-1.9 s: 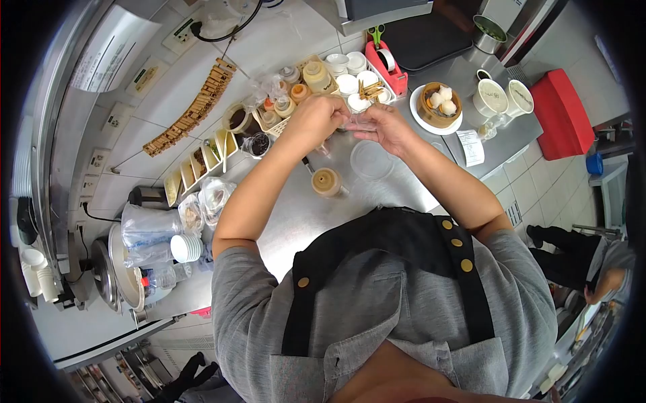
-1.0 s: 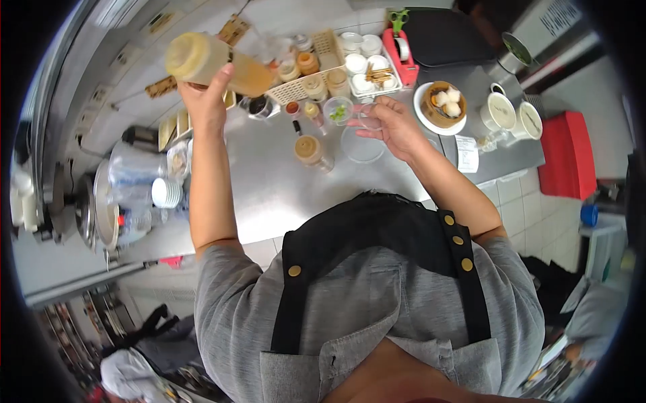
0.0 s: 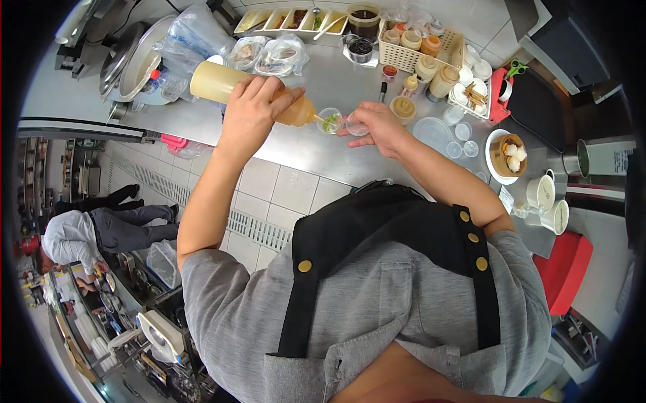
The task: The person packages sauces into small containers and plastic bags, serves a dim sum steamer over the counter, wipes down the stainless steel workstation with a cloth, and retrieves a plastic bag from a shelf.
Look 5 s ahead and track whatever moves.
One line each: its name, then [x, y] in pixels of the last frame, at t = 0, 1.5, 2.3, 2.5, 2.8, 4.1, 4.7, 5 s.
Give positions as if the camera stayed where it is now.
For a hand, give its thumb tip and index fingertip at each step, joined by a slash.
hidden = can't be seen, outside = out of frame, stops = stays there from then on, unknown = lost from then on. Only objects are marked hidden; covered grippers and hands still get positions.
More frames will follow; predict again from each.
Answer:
large yellow squeeze bottle: [252, 95] [426, 2] [452, 45] stops
small sauce cup with green herbs: [330, 121] [453, 105] [466, 182] [451, 184] [431, 185] stops
left hand: [274, 112]/[303, 88] outside [468, 188]/[495, 173] [451, 201]/[473, 183] [433, 197]/[442, 181] [435, 176]/[437, 168] [468, 190]/[474, 172] [469, 192]/[476, 179]
right hand: [350, 116]/[349, 118] [482, 120]/[479, 122] [484, 194]/[484, 195] [467, 193]/[467, 193] [443, 197]/[448, 190] [460, 178]/[463, 176] [473, 197]/[485, 179] [474, 187]/[486, 171]

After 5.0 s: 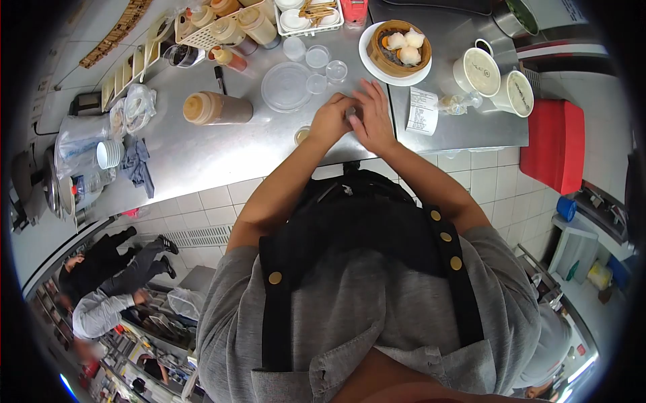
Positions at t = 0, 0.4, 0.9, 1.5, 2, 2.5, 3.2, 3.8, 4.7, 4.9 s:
clear plastic bag: hidden hidden hidden hidden [65, 172] [76, 165] [45, 215] [75, 230] [88, 177] [122, 170]
clear plastic bag: hidden hidden hidden hidden hidden hidden hidden [150, 103] [166, 89] [170, 86]
left hand: [356, 122]/[357, 102] [280, 130]/[277, 126] [229, 161]/[226, 161] [176, 157]/[173, 157] [64, 173]/[58, 177] [56, 176]/[58, 176] [28, 249]/[29, 246] [66, 273]/[66, 266] [102, 185]/[78, 189] [174, 201]/[155, 193]
right hand: [348, 118]/[354, 91] [330, 105]/[337, 84] [336, 135]/[331, 120] [282, 147]/[278, 130] [269, 123]/[275, 102] [252, 109]/[268, 92] [99, 181]/[94, 180] [163, 98]/[167, 99] [108, 158]/[101, 156] [130, 129]/[117, 125]

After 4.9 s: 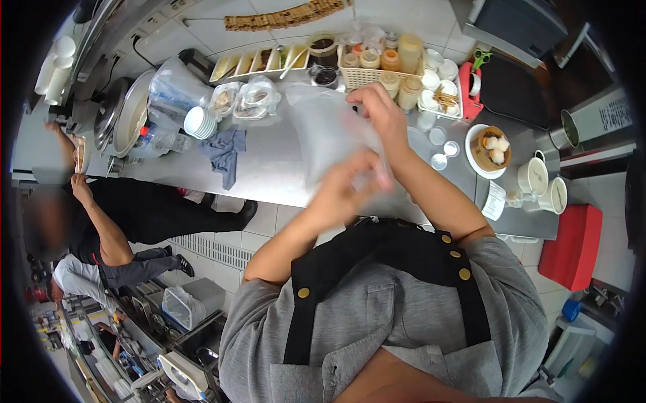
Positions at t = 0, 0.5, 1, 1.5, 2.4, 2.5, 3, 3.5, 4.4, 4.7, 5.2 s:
clear plastic bag: [333, 136] [448, 166] [474, 183] [468, 191] [461, 200] [461, 199] [461, 201] [467, 195] [461, 180] [454, 187] [461, 179]
clear plastic bag: [304, 99] [318, 98] stops
left hand: [387, 192]/[378, 176] [439, 149]/[439, 144] [458, 174]/[468, 172] [436, 201]/[446, 181] [459, 207]/[468, 190] [457, 214]/[467, 195] [443, 211]/[456, 200] [465, 195]/[468, 189] [474, 175]/[474, 167] [457, 181]/[459, 172] [458, 188]/[457, 184]
right hand: [356, 111]/[356, 99] [456, 177]/[467, 177] [491, 198]/[491, 182] [481, 197]/[477, 189] [454, 208]/[460, 189] [455, 208]/[460, 189] [478, 198]/[488, 173] [443, 201]/[451, 183] [453, 189]/[458, 178] [456, 191]/[459, 182] [457, 195]/[460, 191]

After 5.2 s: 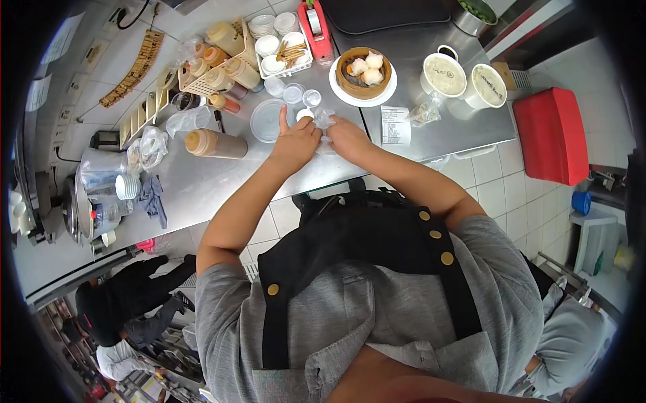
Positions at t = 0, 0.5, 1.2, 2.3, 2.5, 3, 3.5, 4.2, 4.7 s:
clear plastic bag: [324, 126] [310, 150] [329, 121] [341, 91] [343, 94] [359, 23] [361, 6] stops
small beige squeeze bottle: [222, 82] [222, 82] [222, 82] [222, 82] [222, 82] [222, 82] [222, 82] [217, 81] [199, 70]
bamboo steamer with dumplings: [363, 73] [363, 73] [363, 73] [363, 73] [363, 73] [363, 73] [363, 73] [359, 88] [352, 99]
white plate: [362, 79] [362, 79] [362, 79] [362, 79] [362, 79] [362, 79] [362, 79] [357, 96] [350, 105]
left hand: [313, 139]/[314, 135] [312, 126]/[314, 117] [313, 110]/[311, 115] [327, 73]/[332, 62] [332, 63]/[336, 58] [308, 56]/[305, 50] [313, 107]/[312, 104] [225, 77]/[202, 78] [213, 71]/[182, 72]
right hand: [329, 144]/[332, 138] [314, 155]/[318, 150] [324, 115]/[332, 112] [349, 74]/[346, 69] [357, 85]/[347, 86] [360, 12]/[365, 2] [388, 12]/[393, 5] [383, 83]/[383, 79] [386, 90]/[389, 78]

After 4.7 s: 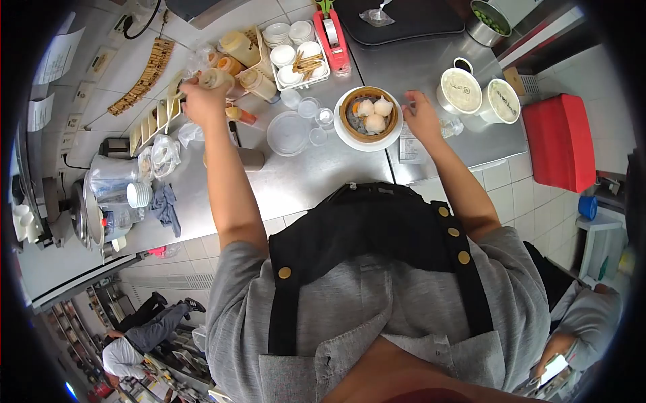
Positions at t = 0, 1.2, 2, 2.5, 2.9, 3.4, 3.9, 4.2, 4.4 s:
small beige squeeze bottle: [214, 83] [320, 99] [329, 98] [339, 103] [253, 94] [236, 87] stops
bamboo steamer with dumplings: [368, 114] [368, 114] [368, 114] [368, 114] [369, 113] [381, 65] [369, 108] [368, 117] [371, 114]
left hand: [230, 86]/[197, 85] [342, 112]/[354, 95] [355, 113]/[369, 108] [346, 121]/[342, 93] [267, 103]/[244, 80] [247, 93]/[224, 82] [272, 101]/[257, 87] [328, 149]/[319, 141] [344, 141]/[337, 135]
right hand: [405, 108]/[408, 95] [444, 156]/[445, 148] [419, 152]/[420, 144] [398, 135]/[400, 125] [391, 137]/[390, 121] [403, 99]/[407, 81] [386, 135]/[389, 121] [398, 137]/[397, 113] [410, 114]/[408, 101]

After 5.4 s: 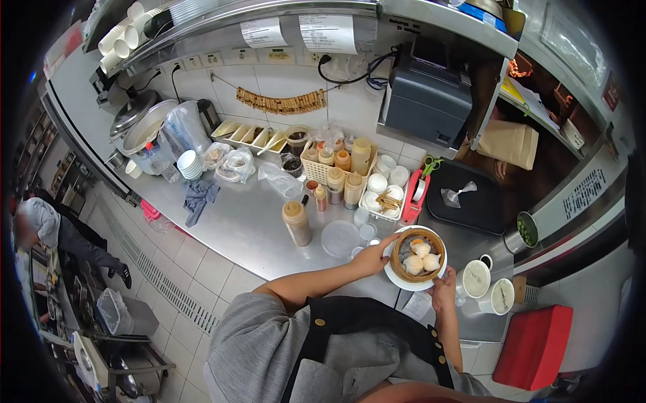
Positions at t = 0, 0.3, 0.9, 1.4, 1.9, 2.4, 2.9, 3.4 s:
bamboo steamer with dumplings: [418, 254] [422, 253] [448, 241] [490, 208] [495, 199] [479, 199] [482, 183] hidden
white plate: [415, 259] [417, 258] [442, 247] [484, 213] [491, 204] [475, 203] [480, 187] hidden
white paper order ticket: [262, 32] [262, 32] [261, 36] [257, 31] [257, 31] [257, 31] [272, 45] [374, 287]
left hand: [388, 262]/[398, 233] [386, 244]/[396, 223] [261, 52]/[249, 43] [234, 76]/[238, 66] [231, 85]/[238, 74] [220, 73]/[230, 68] [263, 67]/[245, 56] [355, 287]/[356, 268]
right hand: [433, 276]/[441, 266] [436, 275]/[444, 267] [460, 267]/[467, 257] [494, 228]/[498, 225] [496, 215]/[501, 220] [477, 209]/[481, 220] [492, 187]/[497, 183] [368, 294]/[377, 274]

